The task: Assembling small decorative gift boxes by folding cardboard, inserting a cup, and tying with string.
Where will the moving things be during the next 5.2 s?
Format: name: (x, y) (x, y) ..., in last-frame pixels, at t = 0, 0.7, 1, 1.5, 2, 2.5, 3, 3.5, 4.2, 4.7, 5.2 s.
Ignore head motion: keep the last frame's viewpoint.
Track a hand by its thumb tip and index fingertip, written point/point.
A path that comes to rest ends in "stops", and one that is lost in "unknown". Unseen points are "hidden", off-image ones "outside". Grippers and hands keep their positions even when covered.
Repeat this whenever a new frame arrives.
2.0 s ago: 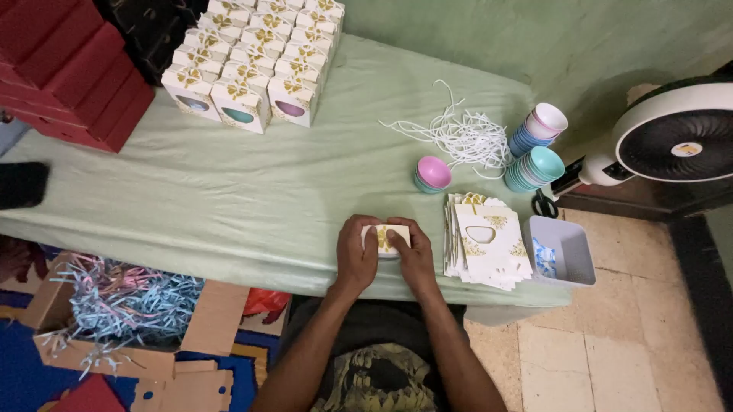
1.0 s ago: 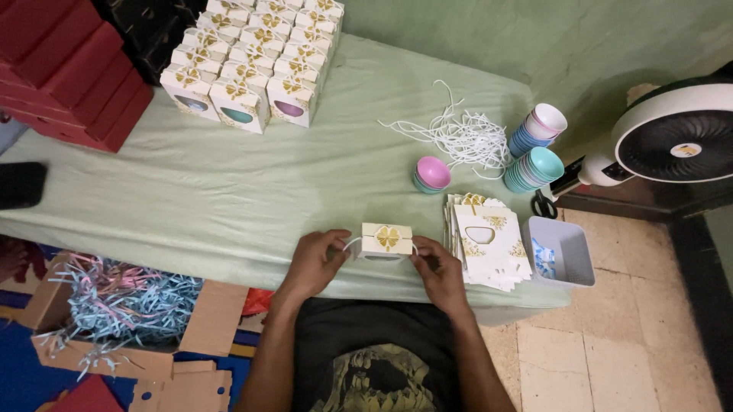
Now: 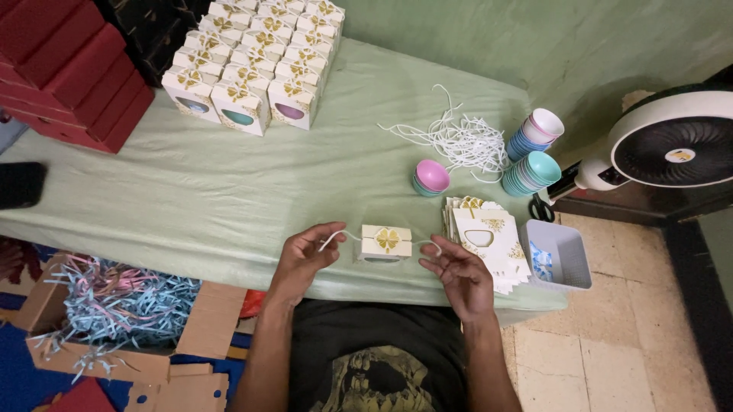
left hand: (341, 253)/(343, 226) (360, 223)/(366, 218) (381, 221)/(388, 217) (386, 224)/(394, 208) (394, 228)/(395, 214) (391, 225)/(395, 220) (390, 224)/(391, 222) (389, 225)/(388, 228) (381, 221)/(383, 225) (391, 229)/(391, 231) (386, 219)/(393, 220)
right hand: (447, 269)/(434, 236) (422, 228)/(419, 222) (403, 227)/(406, 215) (396, 222)/(397, 215) (395, 223)/(390, 219) (392, 219)/(403, 211) (388, 238)/(387, 230) (386, 236)/(391, 225) (402, 235)/(404, 232) (407, 221)/(409, 215) (399, 223)/(396, 218)

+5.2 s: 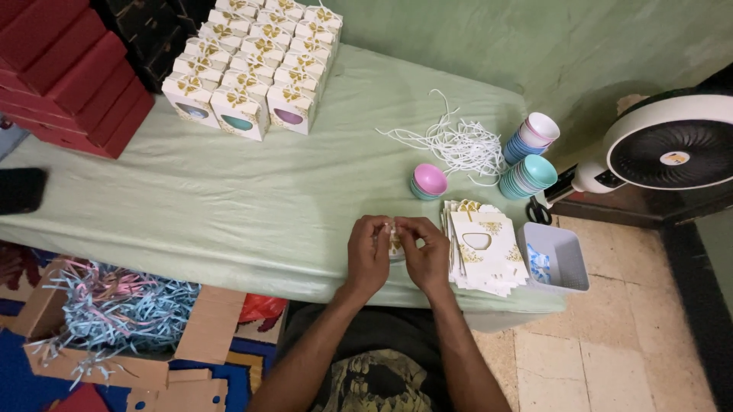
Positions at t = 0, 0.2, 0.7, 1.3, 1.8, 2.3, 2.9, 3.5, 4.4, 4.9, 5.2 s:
left hand: (385, 223)/(392, 223) (380, 224)/(388, 221) (389, 225)/(398, 219) (397, 233)/(395, 224) (397, 231)/(390, 233) (392, 232)/(392, 231) stops

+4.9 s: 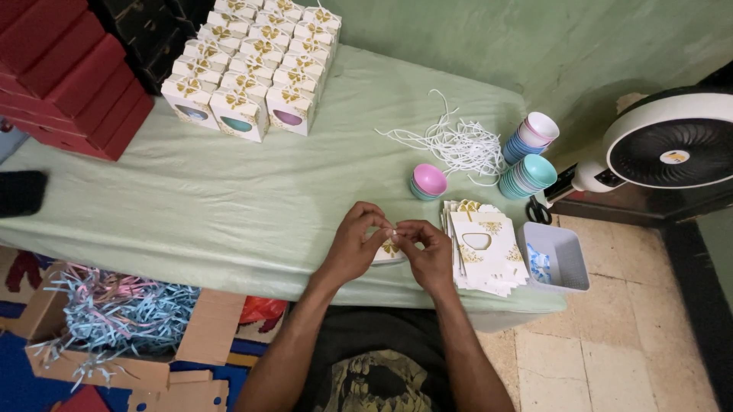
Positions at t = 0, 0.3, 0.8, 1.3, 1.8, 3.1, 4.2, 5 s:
white and gold gift box with string: (388, 248) (386, 248) (383, 244) (384, 241) (385, 239) (289, 136) (285, 124) (285, 124)
left hand: (389, 229)/(390, 229) (387, 230)/(388, 235) (383, 227)/(385, 233) (378, 221)/(379, 228) (390, 253)/(365, 216) (314, 153)/(265, 141) (322, 167)/(316, 158) (321, 168)/(304, 150)
right hand: (392, 237)/(397, 227) (390, 237)/(391, 229) (389, 236)/(386, 234) (392, 235)/(393, 235) (394, 259)/(414, 212) (359, 250)/(364, 232) stops

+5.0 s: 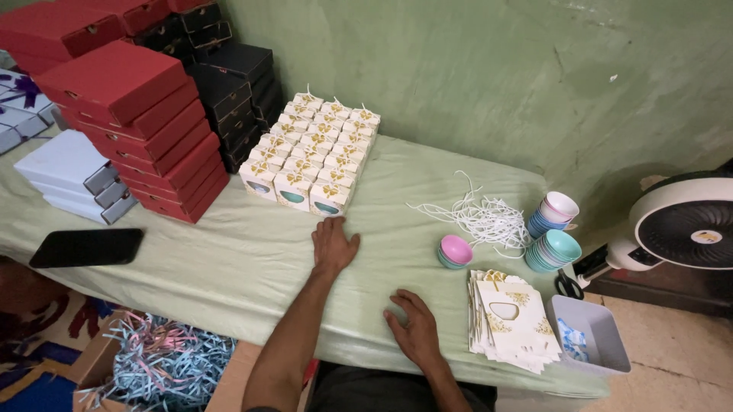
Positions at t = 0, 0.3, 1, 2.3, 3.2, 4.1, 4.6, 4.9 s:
white and gold foldable box blank: (514, 316) (514, 316) (514, 316) (514, 316) (520, 314) (511, 319) (434, 318) (435, 320)
left hand: (357, 236)/(343, 220) (354, 232)/(329, 211) (364, 239)/(353, 218) (385, 275)/(380, 264) (379, 268)/(373, 261) (398, 302)/(402, 283) (430, 320)/(405, 278) (435, 325)/(408, 279)
right hand: (387, 313)/(391, 298) (388, 313)/(391, 298) (388, 314)/(392, 299) (403, 338)/(405, 322) (506, 337)/(518, 316) (556, 354)/(546, 345) (457, 347)/(477, 317) (455, 345)/(476, 316)

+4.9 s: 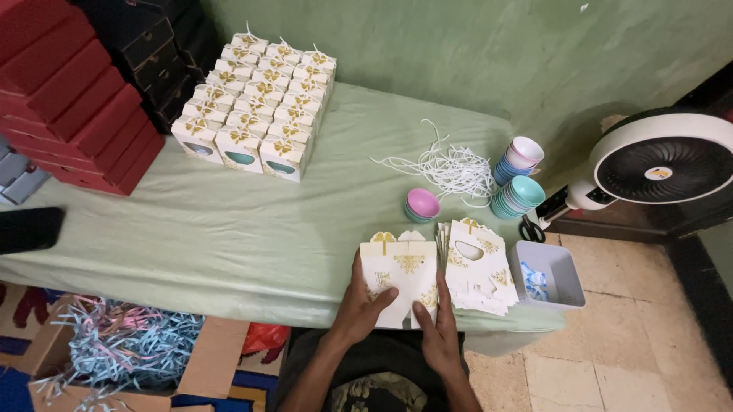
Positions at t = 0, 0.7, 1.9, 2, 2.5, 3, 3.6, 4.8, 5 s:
white and gold foldable box blank: (399, 280) (390, 281) (412, 307) (413, 306) (411, 313) (411, 302) (393, 309) (377, 354) (379, 354)
left hand: (396, 288)/(369, 242) (401, 300)/(385, 249) (418, 351)/(403, 270) (418, 344)/(401, 268) (398, 324)/(418, 288) (419, 336)/(394, 260) (393, 301)/(398, 275) (392, 351)/(406, 315) (394, 347)/(406, 318)
right hand: (418, 303)/(440, 271) (402, 310)/(416, 274) (387, 347)/(407, 296) (402, 359)/(418, 304) (427, 313)/(427, 296) (421, 338)/(433, 278) (418, 328)/(431, 275) (403, 369)/(412, 378) (407, 361)/(400, 373)

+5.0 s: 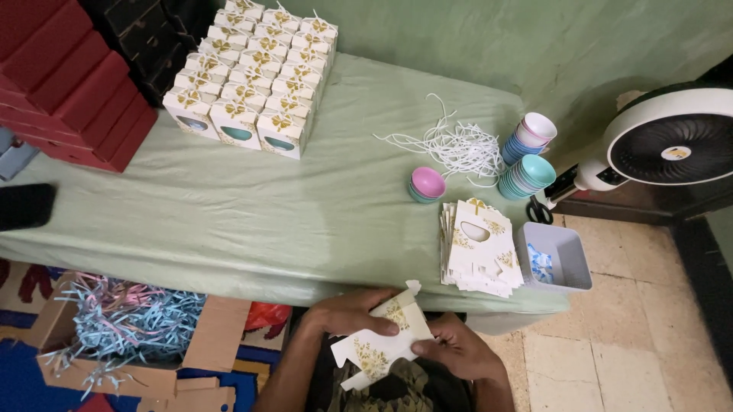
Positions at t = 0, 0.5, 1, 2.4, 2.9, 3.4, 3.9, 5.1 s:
white and gold foldable box blank: (383, 338) (388, 274) (401, 274) (410, 333) (412, 331) (405, 298) (413, 255) (394, 230)
left hand: (398, 331)/(410, 300) (367, 248)/(400, 251) (372, 249)/(411, 250) (391, 375)/(424, 272) (420, 366)/(419, 250) (424, 325)/(384, 236) (426, 301)/(402, 219) (391, 254)/(389, 224)
right hand: (410, 345)/(403, 356) (408, 333)/(425, 268) (402, 309)/(425, 266) (434, 335)/(419, 288) (454, 292)/(403, 278) (450, 279)/(425, 240) (395, 293)/(405, 249) (410, 256)/(432, 201)

